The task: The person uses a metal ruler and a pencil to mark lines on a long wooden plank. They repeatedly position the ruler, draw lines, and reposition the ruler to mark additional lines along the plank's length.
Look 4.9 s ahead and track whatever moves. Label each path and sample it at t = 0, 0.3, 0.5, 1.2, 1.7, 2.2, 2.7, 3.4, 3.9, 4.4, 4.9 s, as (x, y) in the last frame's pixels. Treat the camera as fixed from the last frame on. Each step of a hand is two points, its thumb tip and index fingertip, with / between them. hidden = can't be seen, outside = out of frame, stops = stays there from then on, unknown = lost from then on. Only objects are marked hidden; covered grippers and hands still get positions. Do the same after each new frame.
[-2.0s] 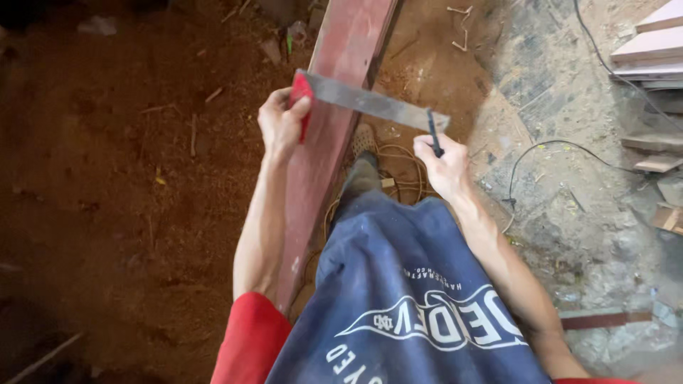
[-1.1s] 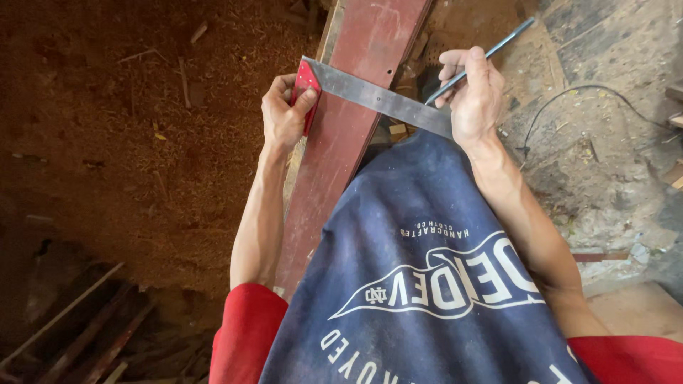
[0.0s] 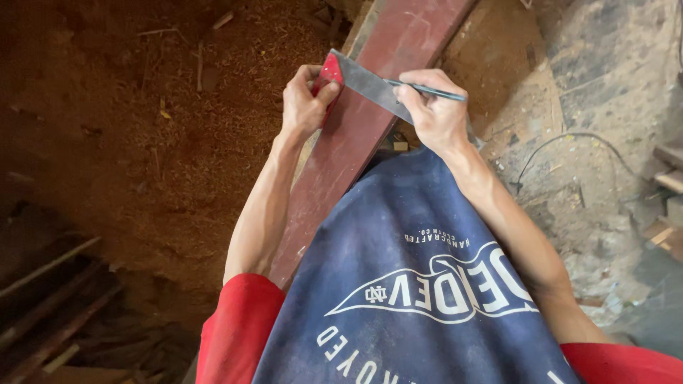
metal try square with red handle: (376, 90) (363, 83) (376, 87) (398, 80) (398, 75) (377, 60) (399, 80) outside (364, 6) (278, 122) (272, 53)
dark pencil: (427, 90) (387, 74) (421, 94) (513, 105) (502, 96) (413, 53) (485, 76) outside (374, 43) (298, 148) (294, 87)
long red-painted plank with mortise slots: (336, 160) (336, 160) (336, 160) (336, 160) (336, 160) (336, 160) (336, 160) (336, 160) (336, 160) (314, 199) (289, 205)
left hand: (336, 85)/(326, 72) (338, 86)/(325, 72) (336, 85)/(326, 71) (345, 65)/(335, 51) (345, 63)/(335, 51) (348, 64)/(335, 51) (345, 68)/(334, 55) (461, 61)/(433, 32) (317, 182)/(291, 201) (273, 212)/(276, 262) (265, 184)/(279, 232)
right hand: (402, 90)/(403, 81) (368, 71)/(370, 65) (401, 90)/(399, 87) (491, 94)/(495, 89) (479, 85)/(482, 82) (390, 51)/(391, 45) (466, 76)/(465, 75) (448, 22)/(479, 12) (392, 100)/(380, 46) (336, 165)/(313, 134) (332, 95)/(316, 70)

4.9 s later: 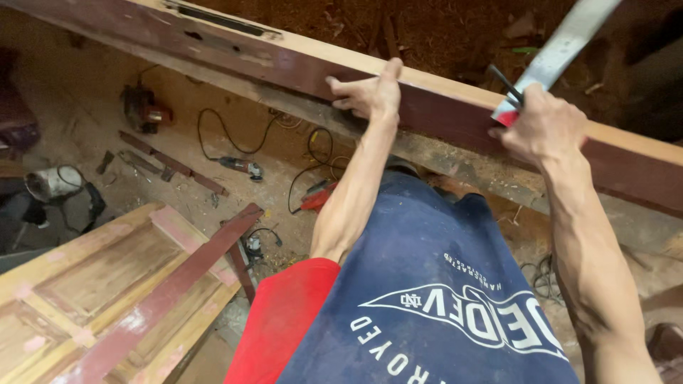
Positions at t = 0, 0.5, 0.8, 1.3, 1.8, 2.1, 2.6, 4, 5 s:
metal try square with red handle: (550, 62) (564, 117) (565, 115) (602, 171) (611, 162) (607, 158) (607, 166) (609, 160) (628, 180)
dark pencil: (508, 85) (500, 142) (501, 136) (604, 250) (586, 208) (587, 207) (619, 270) (622, 255) (618, 266)
long red-painted plank with mortise slots: (368, 91) (405, 136) (457, 148) (481, 168) (559, 218) stops
left hand: (397, 61)/(326, 80) (400, 112)/(327, 105) (447, 153)/(468, 124) (502, 167)/(532, 141) (524, 213)/(595, 197) (515, 197)/(580, 194) (521, 200)/(579, 192) (517, 197)/(576, 192) (541, 207)/(605, 203)
right hand: (500, 125)/(529, 109) (505, 168)/(518, 154) (507, 161)/(527, 155) (594, 240)/(577, 227) (583, 197)/(558, 179) (585, 199)/(567, 179) (626, 271)/(607, 247) (621, 240)/(613, 235) (625, 251)/(613, 245)

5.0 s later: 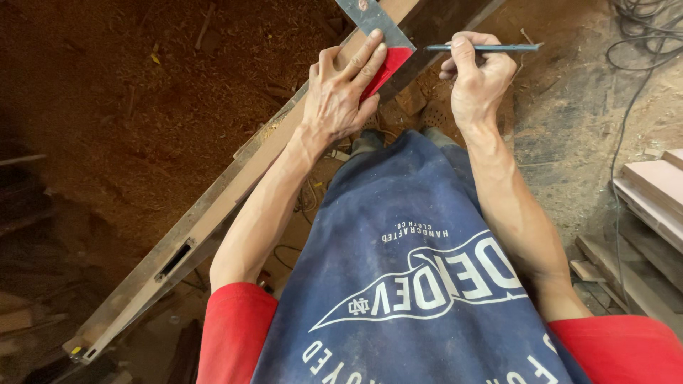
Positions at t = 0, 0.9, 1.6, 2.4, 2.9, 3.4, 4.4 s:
metal try square with red handle: (368, 13) outside outside outside outside outside outside
dark pencil: (480, 47) (437, 18) outside outside outside outside outside
left hand: (372, 101)/(383, 44) (378, 95)/(388, 41) outside outside outside outside outside
right hand: (458, 37)/(455, 41) (402, 50)/(420, 49) outside outside outside outside outside

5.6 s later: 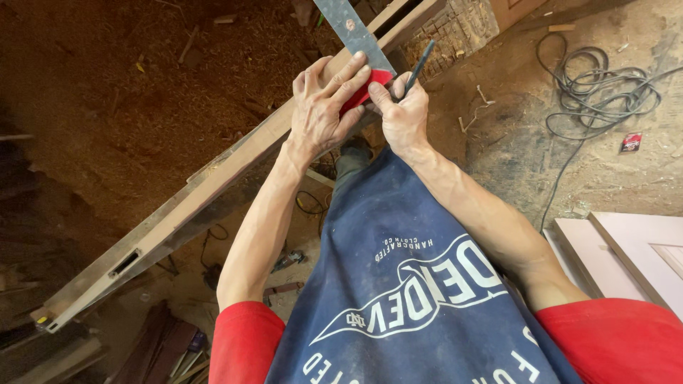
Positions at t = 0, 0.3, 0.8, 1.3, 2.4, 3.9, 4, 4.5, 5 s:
metal try square with red handle: (348, 23) (347, 22) (346, 22) (348, 21) outside outside outside outside (244, 97)
dark pencil: (417, 70) (418, 69) (443, 56) (425, 53) (487, 27) outside outside (435, 19) (313, 116)
long red-painted plank with mortise slots: (258, 143) (258, 143) (258, 143) (258, 143) (258, 143) (258, 143) (258, 143) (258, 143) (230, 176)
left hand: (363, 110)/(367, 70) (363, 111)/(369, 70) (363, 109)/(368, 69) (364, 107)/(368, 67) (405, 72)/(427, 16) (409, 75)/(430, 21) (409, 72)/(429, 19) (362, 69)/(369, 24) (247, 138)/(247, 130)
right hand: (374, 85)/(398, 95) (375, 84)/(400, 94) (429, 45)/(419, 52) (406, 44)/(403, 48) (430, 36)/(456, 48) outside outside (411, 26)/(421, 17) (321, 120)/(318, 103)

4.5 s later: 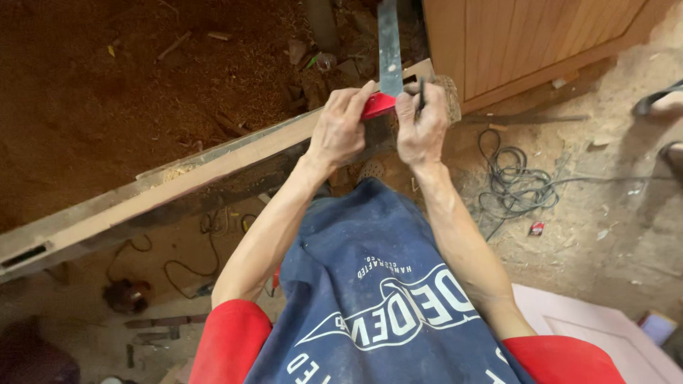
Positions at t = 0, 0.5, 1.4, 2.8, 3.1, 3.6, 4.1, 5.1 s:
metal try square with red handle: (390, 59) (239, 111) (108, 268) (212, 187) (208, 189) (171, 187) (117, 258) (74, 254)
dark pencil: (422, 96) (302, 144) (116, 196) (248, 73) (246, 70) (205, 113) (130, 212) (71, 196)
long red-painted plank with mortise slots: (219, 169) (194, 181) (189, 142) stops
left hand: (354, 117)/(368, 83) (231, 148)/(232, 142) (136, 302)/(143, 293) (236, 204)/(233, 204) (233, 206)/(230, 206) (211, 218)/(207, 220) (160, 282)/(160, 282) (118, 276)/(120, 274)
right hand: (403, 95)/(410, 91) (307, 150)/(310, 135) (109, 207)/(113, 198) (238, 77)/(240, 73) (235, 73)/(241, 72) (197, 119)/(199, 116) (128, 217)/(132, 214) (90, 211)/(82, 202)

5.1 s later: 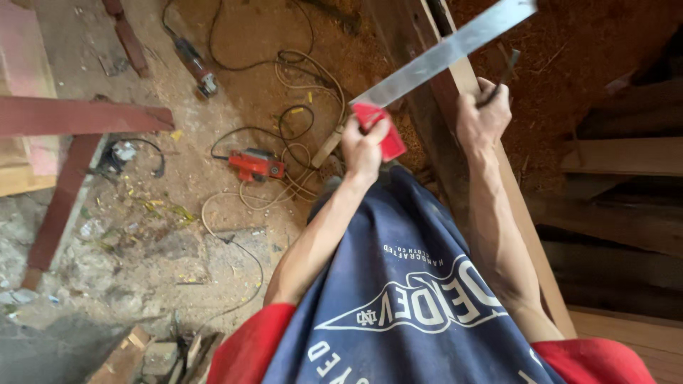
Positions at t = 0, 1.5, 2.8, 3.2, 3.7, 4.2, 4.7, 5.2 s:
metal try square with red handle: (422, 68) (474, 36) (468, 44) (477, 14) (475, 11) (453, 27) outside (490, 3)
dark pencil: (499, 81) (501, 11) outside (526, 6) outside outside outside (434, 1)
left hand: (383, 121)/(377, 113) (449, 75)/(438, 80) (448, 73)/(437, 81) (443, 56)/(430, 63) (442, 54)/(430, 63) (439, 55)/(429, 61) (438, 55)/(425, 63) (434, 56)/(423, 65)
right hand: (470, 92)/(482, 84) (486, 10)/(479, 21) outside outside/(512, 12) outside/(501, 6) outside outside (423, 11)/(426, 13)

